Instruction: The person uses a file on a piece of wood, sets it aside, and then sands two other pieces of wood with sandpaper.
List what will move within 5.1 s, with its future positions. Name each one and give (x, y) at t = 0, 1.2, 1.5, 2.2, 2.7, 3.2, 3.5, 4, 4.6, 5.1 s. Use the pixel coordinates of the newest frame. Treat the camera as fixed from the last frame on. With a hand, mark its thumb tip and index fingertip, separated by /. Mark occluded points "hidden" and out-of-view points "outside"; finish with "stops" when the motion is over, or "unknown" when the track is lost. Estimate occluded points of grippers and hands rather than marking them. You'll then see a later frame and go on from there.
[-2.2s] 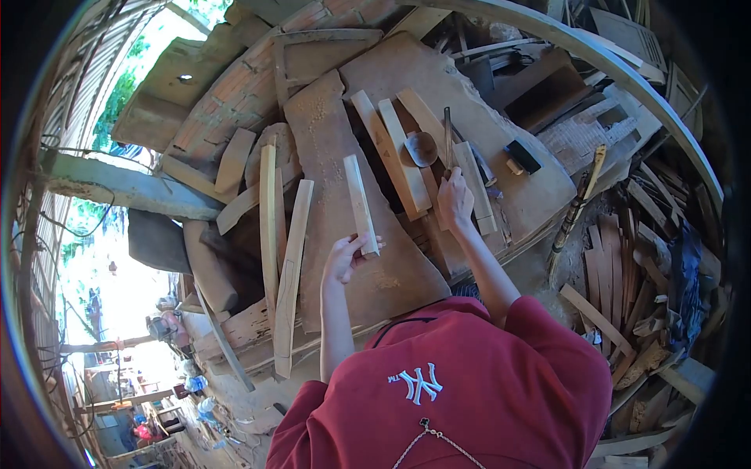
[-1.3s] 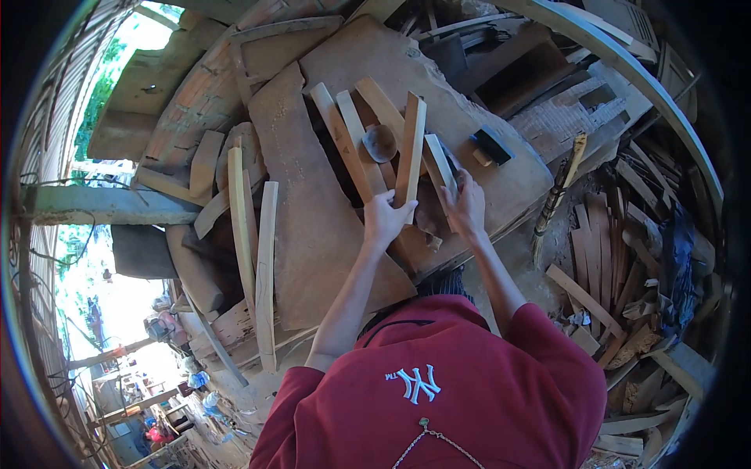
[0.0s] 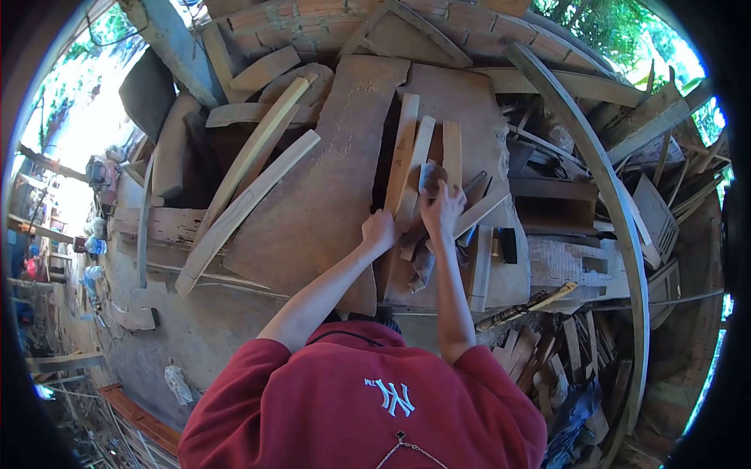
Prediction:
long tan wood slat: (400, 161) (298, 242) (294, 243) (302, 244) stops
round brown sandpaper disc: (432, 179) (336, 228) (295, 238) (290, 240) (286, 239) (310, 229) (312, 232) (298, 237) (297, 236) (292, 240)
left hand: (408, 224)/(386, 220) (252, 269)/(249, 265) (251, 266)/(242, 252) (250, 245)/(232, 230) stops
right hand: (426, 192)/(443, 180) (313, 231)/(326, 221) (276, 248)/(283, 236) (272, 244)/(284, 243) (268, 247)/(281, 249) (289, 238)/(302, 238) (291, 243)/(304, 243) (281, 248)/(293, 247) (278, 247)/(290, 246) (275, 251)/(287, 252)

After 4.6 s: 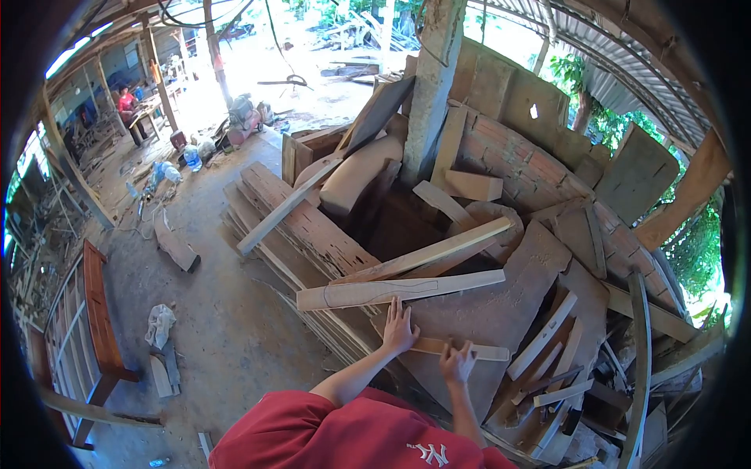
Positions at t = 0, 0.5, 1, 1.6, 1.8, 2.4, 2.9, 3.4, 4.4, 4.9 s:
round brown sandpaper disc: (456, 345) (451, 345) (448, 343) (455, 346) (485, 347) (473, 345) (485, 346) (488, 346) (465, 346) (447, 346)
right hand: (447, 346)/(451, 349) (443, 347)/(446, 353) (438, 346)/(443, 347) (445, 351)/(449, 356) (475, 345)/(478, 347) (465, 342)/(465, 350) (474, 342)/(475, 351) (478, 342)/(478, 352) (453, 344)/(454, 350) (434, 345)/(437, 354)

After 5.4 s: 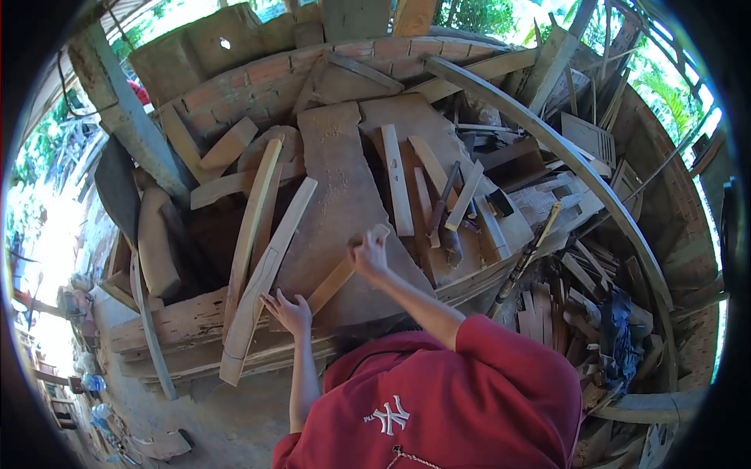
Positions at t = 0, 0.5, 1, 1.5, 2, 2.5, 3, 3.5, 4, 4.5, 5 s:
round brown sandpaper disc: (360, 243) (375, 227) (376, 225) (366, 240) (352, 260) (343, 267) (337, 264) (359, 237) (368, 228) (365, 230) (344, 253)
right hand: (349, 253)/(358, 255) (365, 237)/(373, 240) (363, 235)/(371, 239) (358, 253)/(367, 256) (347, 268)/(355, 269) (337, 280)/(345, 282) (332, 274)/(335, 269) (357, 249)/(359, 242) (360, 239)/(362, 233) (360, 241)/(361, 233) (341, 264)/(342, 260)

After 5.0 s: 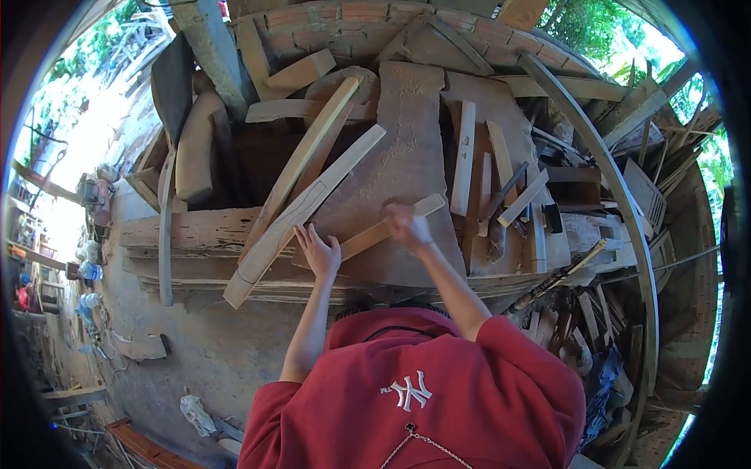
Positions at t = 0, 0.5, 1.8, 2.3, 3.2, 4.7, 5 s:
round brown sandpaper disc: (394, 210) (363, 232) (424, 200) (422, 200) (420, 205) (376, 212) (404, 205)
left hand: (327, 236)/(310, 224) (327, 237)/(311, 225) (332, 238)/(321, 224) (334, 238)/(323, 223) (352, 254)/(336, 225) (345, 252)/(331, 241) (342, 258)/(335, 237)
right hand: (388, 219)/(390, 216) (352, 245)/(352, 238) (411, 205)/(416, 197) (411, 205)/(416, 197) (406, 210)/(415, 201) (365, 228)/(362, 216) (394, 212)/(392, 202)

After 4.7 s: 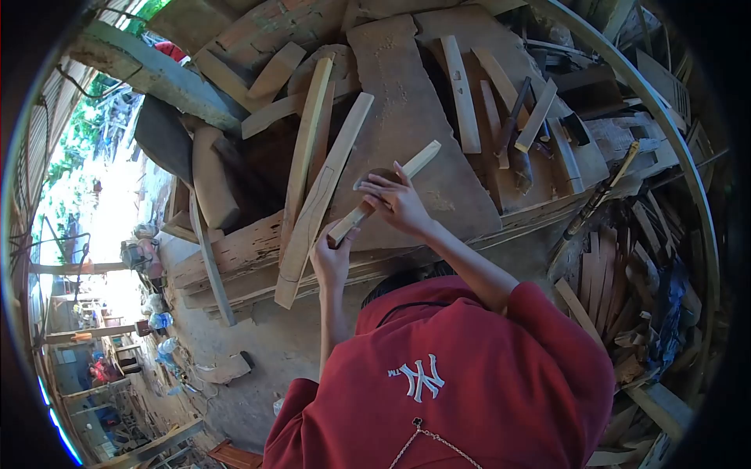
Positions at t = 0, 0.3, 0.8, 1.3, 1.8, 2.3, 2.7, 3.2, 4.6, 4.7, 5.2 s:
long tan wood slat: (385, 191) (372, 203) (364, 192) (375, 190) (380, 189) (378, 192) stops
round brown sandpaper disc: (374, 182) (404, 164) (398, 171) (393, 172) (404, 170) (402, 169) (386, 177) (397, 172) (407, 174) (375, 185) (362, 194)
left hand: (356, 230)/(342, 223) (348, 238)/(336, 221) (326, 190)/(331, 187) (331, 197)/(324, 143) (330, 205)/(335, 145) (326, 211)/(334, 155) (328, 214)/(344, 163) (320, 217)/(337, 168) (330, 227)/(346, 179) (334, 221)/(346, 172) unknown
right hand: (368, 201)/(363, 190) (396, 174)/(391, 165) (390, 182)/(386, 177) (385, 186)/(381, 178) (394, 181)/(389, 182) (393, 176)/(390, 178) (384, 191)/(381, 194) (392, 185)/(386, 181) (391, 189)/(386, 183) (372, 202)/(365, 194) (361, 218)/(354, 204)

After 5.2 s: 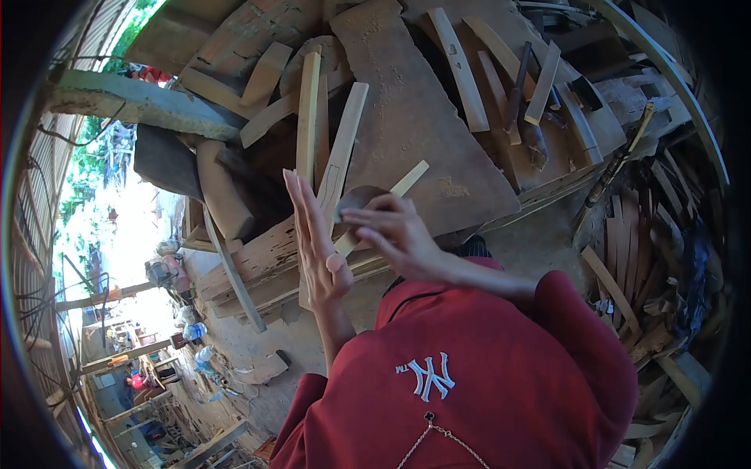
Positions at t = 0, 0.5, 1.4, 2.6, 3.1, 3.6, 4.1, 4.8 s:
round brown sandpaper disc: (361, 203) (352, 213) (380, 180) (372, 182) (402, 165) (428, 154) (392, 170) (411, 165)
right hand: (364, 230)/(354, 214) (355, 246)/(339, 228) (377, 203)/(367, 188) (373, 195)/(373, 201) (399, 177)/(396, 181) (411, 163)/(411, 167) (384, 186)/(383, 187) (396, 180)/(391, 172)

